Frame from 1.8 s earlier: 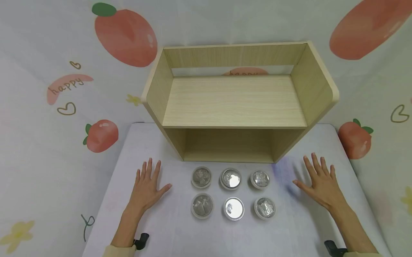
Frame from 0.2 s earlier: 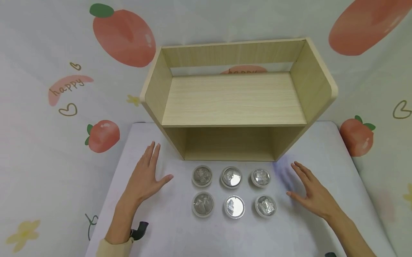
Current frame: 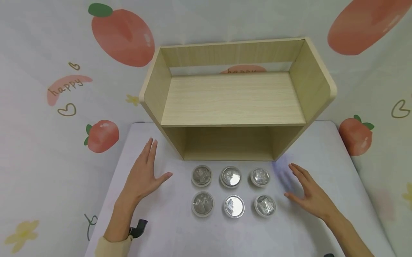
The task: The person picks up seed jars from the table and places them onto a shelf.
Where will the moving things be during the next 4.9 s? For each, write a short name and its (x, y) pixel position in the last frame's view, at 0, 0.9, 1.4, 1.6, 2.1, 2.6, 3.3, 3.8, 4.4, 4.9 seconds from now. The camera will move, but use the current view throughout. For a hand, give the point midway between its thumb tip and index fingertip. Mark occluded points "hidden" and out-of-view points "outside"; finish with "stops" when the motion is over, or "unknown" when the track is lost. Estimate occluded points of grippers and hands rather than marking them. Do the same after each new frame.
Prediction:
clear seed jar with foil lid: (265, 206) (265, 206) (265, 206) (265, 206) (265, 205) (265, 206) (265, 203) (268, 195) (267, 189) (263, 185)
left hand: (160, 159) (156, 137) (153, 128) (149, 125) (146, 113) (148, 102) (147, 91) (147, 86) (143, 79) (143, 80)
right hand: (287, 182) (273, 196) (267, 201) (266, 202) (263, 205) (261, 207) (260, 204) (263, 196) (262, 191) (256, 187)

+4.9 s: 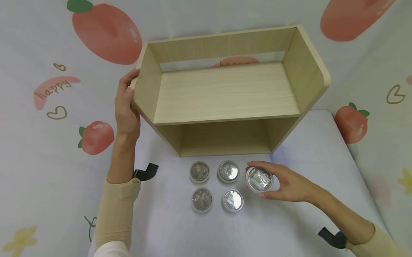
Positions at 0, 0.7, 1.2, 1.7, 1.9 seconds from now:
clear seed jar with foil lid: (259, 179) (245, 163) (231, 149) (217, 132) (213, 120)
right hand: (253, 181) (239, 164) (225, 151) (213, 132) (210, 121)

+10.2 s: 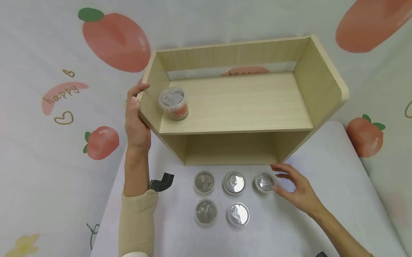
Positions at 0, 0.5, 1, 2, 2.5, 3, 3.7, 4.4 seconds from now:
clear seed jar with foil lid: (264, 183) (264, 183) (264, 183) (264, 182) (265, 182) (266, 181) (271, 178) (268, 173)
right hand: (274, 179) (271, 180) (268, 181) (263, 182) (262, 182) (264, 181) (269, 177) (266, 173)

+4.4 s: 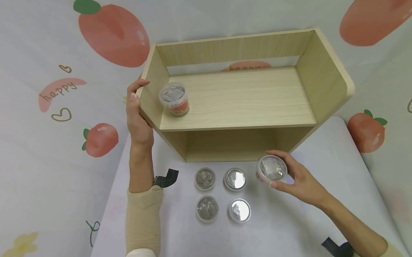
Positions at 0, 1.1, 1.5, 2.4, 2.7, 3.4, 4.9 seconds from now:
clear seed jar with foil lid: (272, 170) (255, 150) (250, 131) (241, 97) (236, 93) (228, 96) (227, 96)
right hand: (269, 169) (253, 151) (249, 129) (242, 91) (237, 86) (228, 90) (239, 86)

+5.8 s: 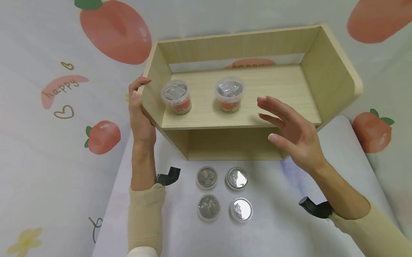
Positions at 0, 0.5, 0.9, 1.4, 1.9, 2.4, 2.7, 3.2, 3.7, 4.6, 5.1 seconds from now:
right hand: (266, 118) (263, 145) (259, 165) (253, 179) (251, 188) (244, 200) (243, 203) (241, 206) (240, 209) (237, 211) (237, 212)

